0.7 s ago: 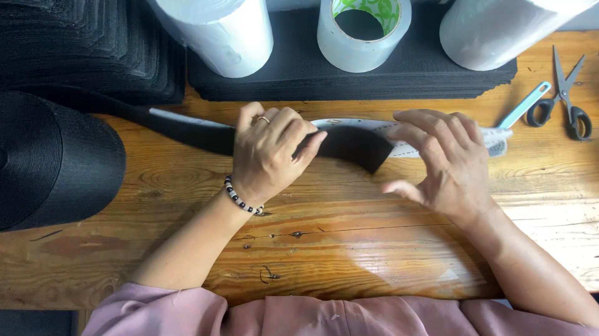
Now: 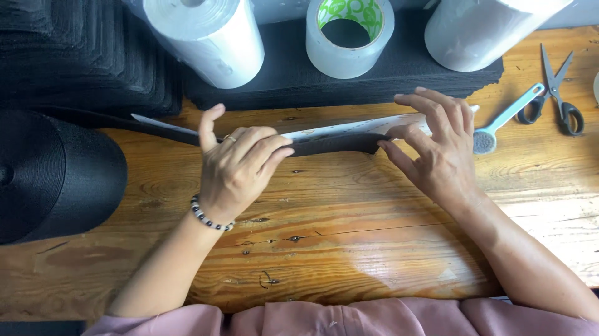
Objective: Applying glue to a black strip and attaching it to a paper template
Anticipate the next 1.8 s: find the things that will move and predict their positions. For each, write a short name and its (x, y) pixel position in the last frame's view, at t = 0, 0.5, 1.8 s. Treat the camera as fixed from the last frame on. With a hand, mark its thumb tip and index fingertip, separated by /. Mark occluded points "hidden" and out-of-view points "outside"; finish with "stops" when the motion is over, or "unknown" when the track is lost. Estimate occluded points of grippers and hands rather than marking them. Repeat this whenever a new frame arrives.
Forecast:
black strip: (271, 147) (266, 134) (283, 113)
white paper template: (314, 133) (275, 122) (295, 101)
left hand: (294, 144)/(286, 142) (248, 131)/(237, 124) (183, 110)/(170, 108)
right hand: (379, 135)/(393, 134) (399, 118)/(414, 118) (437, 105)/(449, 99)

